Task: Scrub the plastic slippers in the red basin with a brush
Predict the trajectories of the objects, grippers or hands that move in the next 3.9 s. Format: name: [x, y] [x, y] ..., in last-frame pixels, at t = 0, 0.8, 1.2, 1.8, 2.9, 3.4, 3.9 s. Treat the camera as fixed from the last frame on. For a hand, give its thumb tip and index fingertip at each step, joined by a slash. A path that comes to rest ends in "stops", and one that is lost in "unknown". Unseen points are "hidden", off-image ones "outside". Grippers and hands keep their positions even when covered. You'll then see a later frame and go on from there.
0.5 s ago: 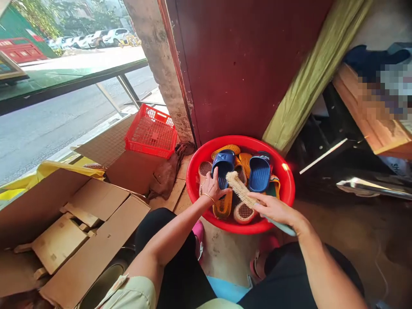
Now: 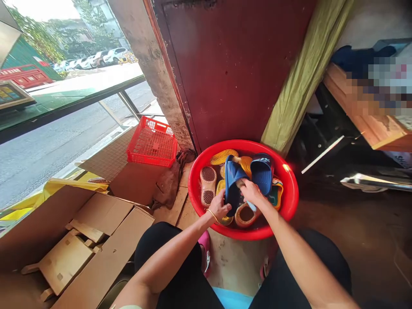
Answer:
scrub brush with light blue handle: [245, 194] [241, 201] [247, 219] [238, 184] [237, 198] [237, 214] [237, 196]
blue plastic slide slipper: [232, 182] [228, 180] [220, 192] [225, 184] stops
left hand: [233, 207]/[232, 193] [230, 197]/[225, 185] [224, 193]/[220, 176] [226, 197]/[223, 178] [227, 188]/[224, 187] [224, 184]/[224, 185] [225, 183]/[226, 184]
right hand: [241, 187]/[237, 182] [238, 197]/[233, 189] [256, 229]/[244, 220] [240, 194]/[235, 185] [235, 197]/[230, 191] [242, 220]/[235, 216] [235, 200]/[229, 194]

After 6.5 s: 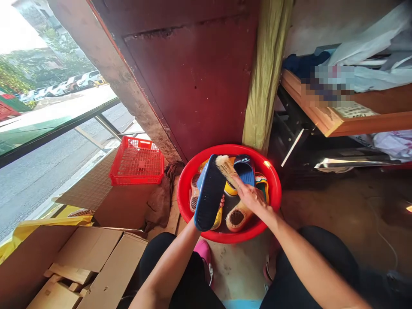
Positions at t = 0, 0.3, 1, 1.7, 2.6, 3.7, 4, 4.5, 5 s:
scrub brush with light blue handle: [230, 173] [266, 156] [250, 168] [214, 184] [220, 207] [220, 192] [234, 176] [228, 173] [234, 170]
blue plastic slide slipper: hidden [214, 174] [249, 166] stops
yellow cartoon slipper with blue insole: [218, 213] [218, 213] [216, 205] [211, 202] [200, 187] [203, 186] [205, 189] [211, 194] [216, 199]
right hand: [240, 190]/[235, 177] [266, 172]/[267, 158] [254, 181]/[252, 170] [228, 197]/[222, 185] [233, 220]/[223, 208] [237, 204]/[227, 192] [239, 197]/[233, 183] [235, 192]/[229, 181] [240, 187]/[238, 175]

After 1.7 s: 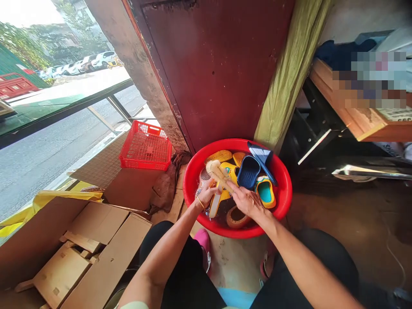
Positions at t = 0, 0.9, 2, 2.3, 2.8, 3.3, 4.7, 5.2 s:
scrub brush with light blue handle: [221, 178] [225, 201] [226, 187] [243, 172] [237, 169] [244, 166] [251, 187] [227, 168]
yellow cartoon slipper with blue insole: [216, 196] [207, 179] [210, 179] [212, 182] [218, 188] [223, 194] [225, 195] [225, 187]
left hand: [220, 193]/[222, 176] [202, 168]/[211, 167] [200, 167]/[211, 166] unknown
right hand: [234, 193]/[229, 180] [237, 216]/[228, 203] [243, 201]/[233, 187] [246, 194]/[241, 179] [242, 188]/[237, 176] [248, 184]/[246, 171] [263, 200]/[255, 193] [238, 190]/[232, 176]

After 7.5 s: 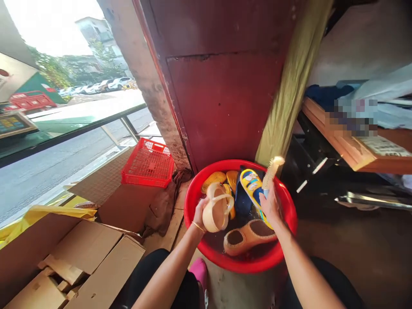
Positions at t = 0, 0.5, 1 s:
scrub brush with light blue handle: [270, 177] [236, 206] [236, 208]
right hand: [261, 191]/[269, 179] [246, 225]/[238, 212] [248, 227]/[243, 211]

